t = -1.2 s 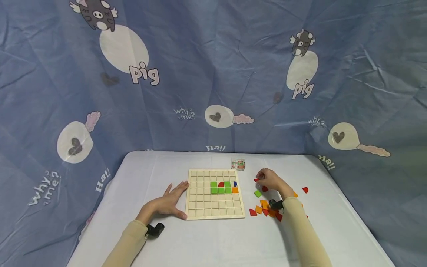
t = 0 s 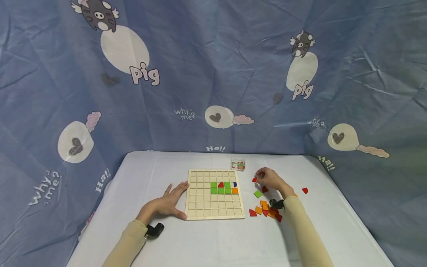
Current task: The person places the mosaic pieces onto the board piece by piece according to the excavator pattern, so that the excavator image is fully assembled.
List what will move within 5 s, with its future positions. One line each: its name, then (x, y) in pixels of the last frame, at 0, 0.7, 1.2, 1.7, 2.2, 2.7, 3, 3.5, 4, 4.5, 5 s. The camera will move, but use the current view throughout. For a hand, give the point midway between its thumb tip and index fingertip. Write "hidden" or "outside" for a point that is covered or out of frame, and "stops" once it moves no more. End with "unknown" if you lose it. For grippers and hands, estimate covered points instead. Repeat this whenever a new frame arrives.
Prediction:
red quarter-circle tile: (255, 179) (254, 180) (236, 186) (215, 197) stops
right hand: (251, 178) (250, 181) (233, 187) (211, 197) (210, 198) (213, 196) (232, 192) (253, 194) (256, 200) (257, 205) (256, 205)

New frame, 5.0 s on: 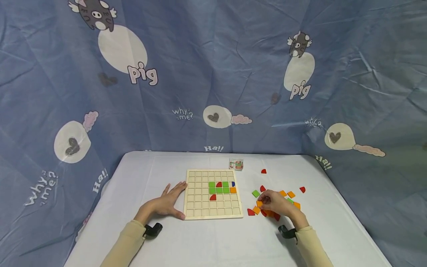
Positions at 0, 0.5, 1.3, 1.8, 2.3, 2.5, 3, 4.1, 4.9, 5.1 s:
orange square tile: (260, 204) (259, 200) (227, 196) (220, 197) stops
orange square tile: (282, 193) (282, 193) (282, 193) (282, 193) (282, 193) (282, 193) hidden (282, 194) (256, 193) (242, 194)
right hand: (255, 204) (254, 202) (222, 198) (215, 197) (215, 198) (218, 197) (259, 195) (277, 196) (252, 195) (238, 196)

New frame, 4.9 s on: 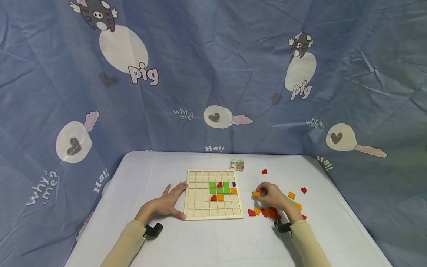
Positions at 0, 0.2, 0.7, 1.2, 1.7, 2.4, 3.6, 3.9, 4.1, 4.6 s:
orange square tile: (256, 194) (243, 195) (229, 197) stops
right hand: (252, 195) (239, 196) (225, 198) (223, 198) (223, 197) (258, 189) stops

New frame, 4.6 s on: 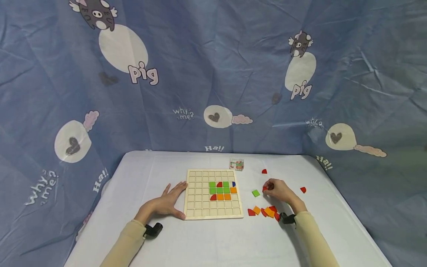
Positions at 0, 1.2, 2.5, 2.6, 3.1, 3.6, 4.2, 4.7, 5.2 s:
red quarter-circle tile: (265, 188) (234, 196) stops
right hand: (259, 190) (229, 196) (253, 175) (256, 174) (260, 172) (261, 176) (260, 173) (260, 179) (260, 178)

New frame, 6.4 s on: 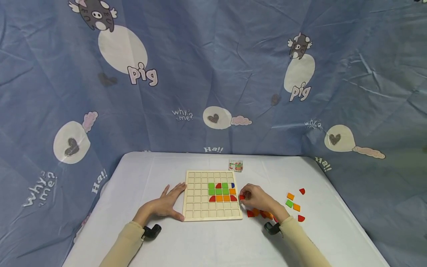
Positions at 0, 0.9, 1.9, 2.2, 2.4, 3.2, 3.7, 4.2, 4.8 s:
red quarter-circle tile: (242, 197) (235, 204) stops
orange square tile: (290, 197) (290, 197) (290, 197) (290, 197) (290, 197) (290, 197) (290, 196) (277, 192) (234, 200)
right hand: (236, 199) (230, 204) (230, 205) (235, 202) (254, 196) (289, 199) (285, 198) (272, 194) (230, 202)

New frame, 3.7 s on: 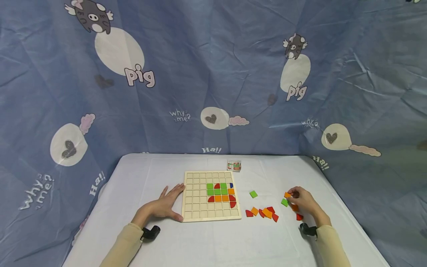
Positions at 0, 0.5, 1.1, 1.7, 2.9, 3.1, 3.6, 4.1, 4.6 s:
orange square tile: (288, 195) (275, 192) (232, 200) (226, 204) stops
orange square tile: (295, 208) (295, 208) (295, 208) (295, 208) (295, 208) (295, 208) (294, 208) (288, 204) (252, 199)
right hand: (284, 197) (270, 194) (229, 202) (221, 206) (280, 202) (291, 206) (290, 209) (283, 206) (248, 201)

